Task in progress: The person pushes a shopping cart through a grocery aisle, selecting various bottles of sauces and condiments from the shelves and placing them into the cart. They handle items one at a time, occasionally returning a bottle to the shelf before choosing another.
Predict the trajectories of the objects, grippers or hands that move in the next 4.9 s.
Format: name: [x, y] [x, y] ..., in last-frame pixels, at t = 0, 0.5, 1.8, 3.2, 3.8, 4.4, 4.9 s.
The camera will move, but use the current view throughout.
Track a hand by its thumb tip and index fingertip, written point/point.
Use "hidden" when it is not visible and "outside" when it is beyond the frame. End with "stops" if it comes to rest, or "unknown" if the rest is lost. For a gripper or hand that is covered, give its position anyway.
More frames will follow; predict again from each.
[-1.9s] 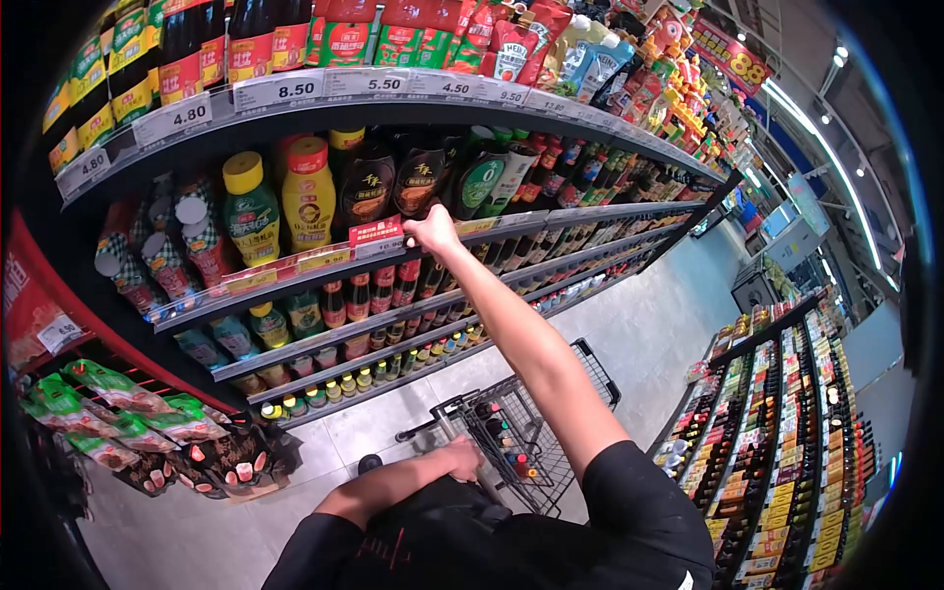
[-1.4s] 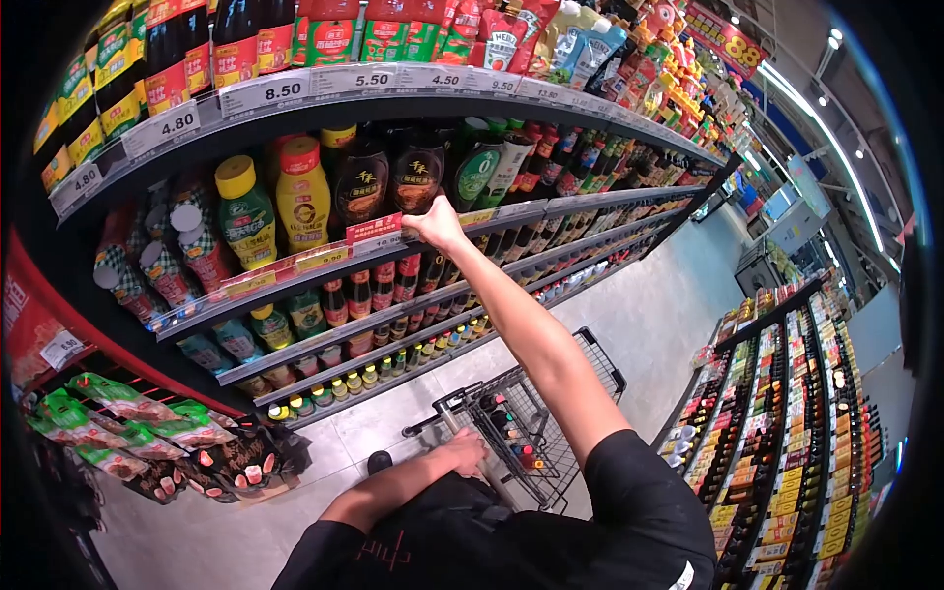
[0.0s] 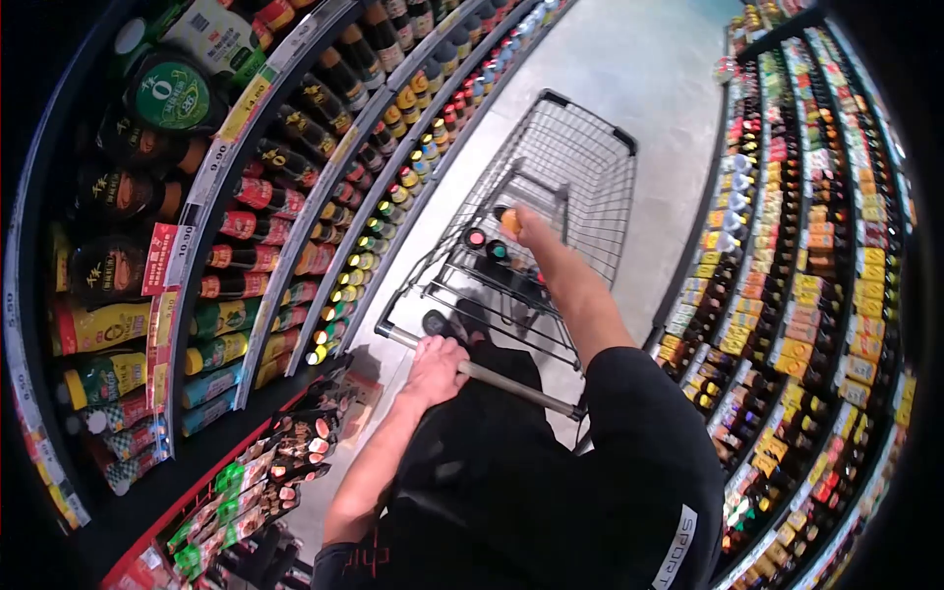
wire shopping cart: [538, 236] [510, 233] [475, 333] [495, 281] [488, 263] [456, 328] [446, 352]
dark sauce bottle with orange cap: [509, 224] [491, 233] [463, 245] stops
green bottle with yellow cap: [106, 379] [106, 379] [106, 379] [504, 258] [494, 255] [489, 261] [489, 261]
checkered bottle with white cap: [130, 440] [130, 440] [130, 440] [130, 440] [130, 440] [130, 440] [136, 461]
left hand: [466, 375]/[466, 361] [457, 381]/[458, 367] [451, 402]/[453, 381] [435, 408]/[433, 390] [432, 400]/[433, 387] [423, 401]/[425, 383] [407, 399]/[411, 373]
right hand: [505, 219]/[508, 215] [486, 231]/[490, 226] [106, 430]/[77, 416] [504, 258]/[524, 238] [497, 252]/[505, 245] [177, 486]/[153, 484] [145, 475]/[124, 467]

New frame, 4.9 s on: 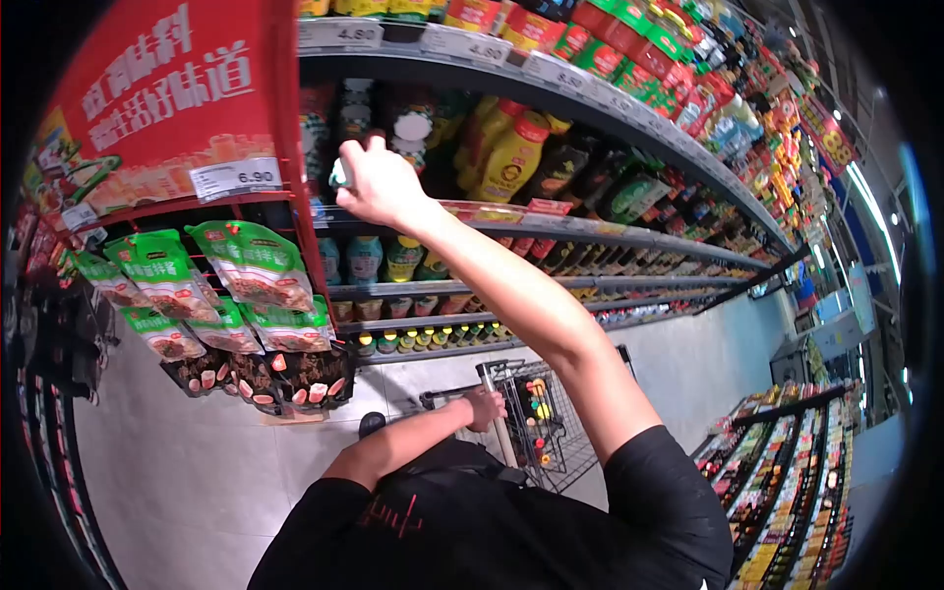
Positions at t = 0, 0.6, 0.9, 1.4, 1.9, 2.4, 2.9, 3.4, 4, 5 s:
wire shopping cart: [549, 420] [575, 408] [591, 403] [583, 397] [588, 397] [579, 403] [568, 395] [579, 406] [593, 411] [589, 401]
checkered bottle with white cap: [345, 177] [584, 338] [574, 388] [541, 382] [542, 391] stops
light blue bottle with yellow cap: [363, 258] [363, 258] [363, 258] [363, 258] [363, 258] [363, 258] [364, 266] [422, 305] [590, 421] [545, 436]
left hand: [483, 429]/[501, 418] [501, 431]/[505, 422] [508, 433]/[514, 423] [508, 436]/[513, 426] [507, 438]/[513, 429] [493, 426]/[506, 407] [467, 417]/[478, 394] [493, 435]/[503, 425] [507, 442]/[515, 426] [505, 443]/[514, 424]
right hand: [346, 193]/[352, 158] [590, 353]/[601, 332] [570, 392]/[585, 382] [539, 387]/[549, 381] [557, 389]/[563, 385] [431, 314]/[429, 285] [356, 262]/[360, 254] [445, 336]/[451, 307] [590, 427]/[602, 417] [572, 412]/[586, 405]

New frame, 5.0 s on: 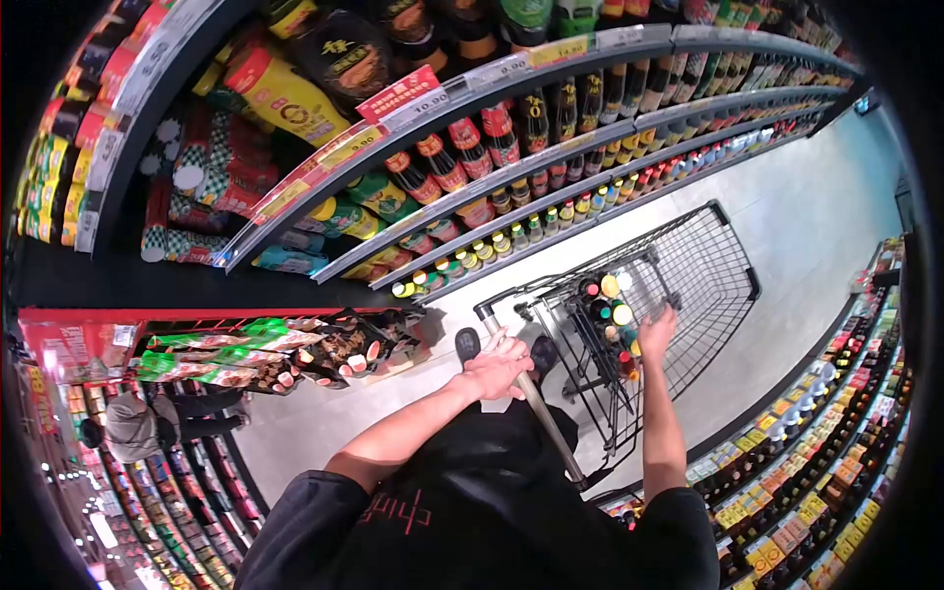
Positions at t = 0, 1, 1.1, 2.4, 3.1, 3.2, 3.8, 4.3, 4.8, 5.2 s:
wire shopping cart: [642, 317] [517, 356] [512, 363] [660, 323] [664, 315] stops
light blue bottle with yellow cap: [631, 342] [631, 342] [631, 342] [631, 342] [651, 357] [650, 356] [647, 334] stops
green bottle with green cap: [381, 196] [379, 206] [377, 218] [661, 354] [655, 353] [654, 353] [645, 349] stops
left hand: [517, 396]/[530, 368] [428, 361]/[425, 334] [438, 357]/[437, 331] [522, 390]/[537, 369] stops
right hand: [646, 318]/[665, 304] [366, 211]/[376, 190] [364, 235]/[355, 199] [657, 351]/[667, 352] [628, 341]/[638, 332] [630, 338]/[635, 332] [636, 355]/[650, 351] [636, 347]/[651, 345] [638, 355]/[654, 342] [638, 358]/[653, 341]

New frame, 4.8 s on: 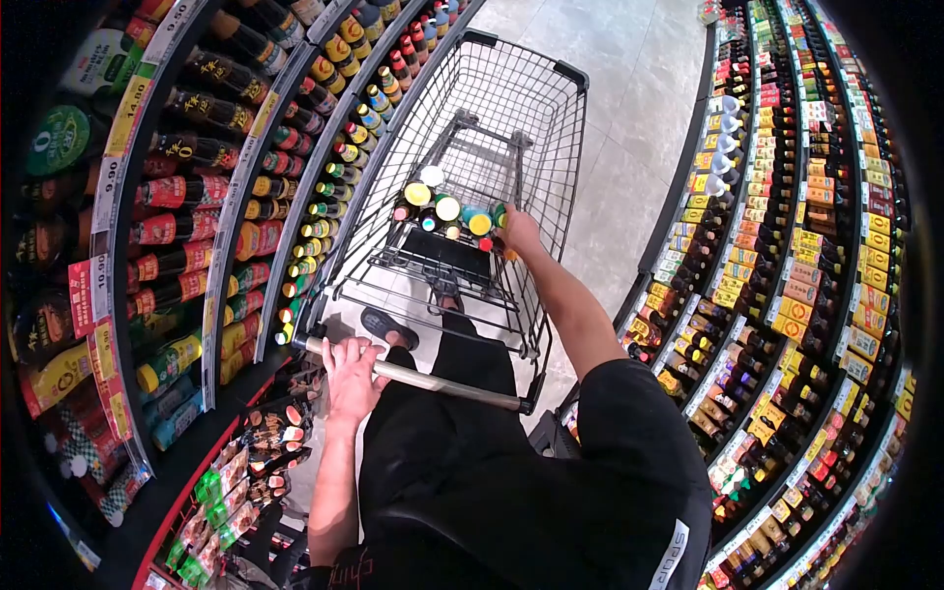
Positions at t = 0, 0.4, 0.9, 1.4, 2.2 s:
wire shopping cart: [469, 195] [467, 191] [434, 206] [438, 197] [441, 212]
checkered bottle with white cap: [431, 178] [431, 178] [434, 173] [438, 168] [280, 286]
left hand: [383, 378]/[381, 350] [383, 378]/[381, 350] [383, 374]/[378, 352] [386, 370]/[381, 354] [369, 339]/[331, 287]
right hand: [499, 233]/[506, 208] [502, 235]/[505, 208] [450, 182]/[433, 166] [437, 169]/[441, 157] [345, 246]/[288, 225]

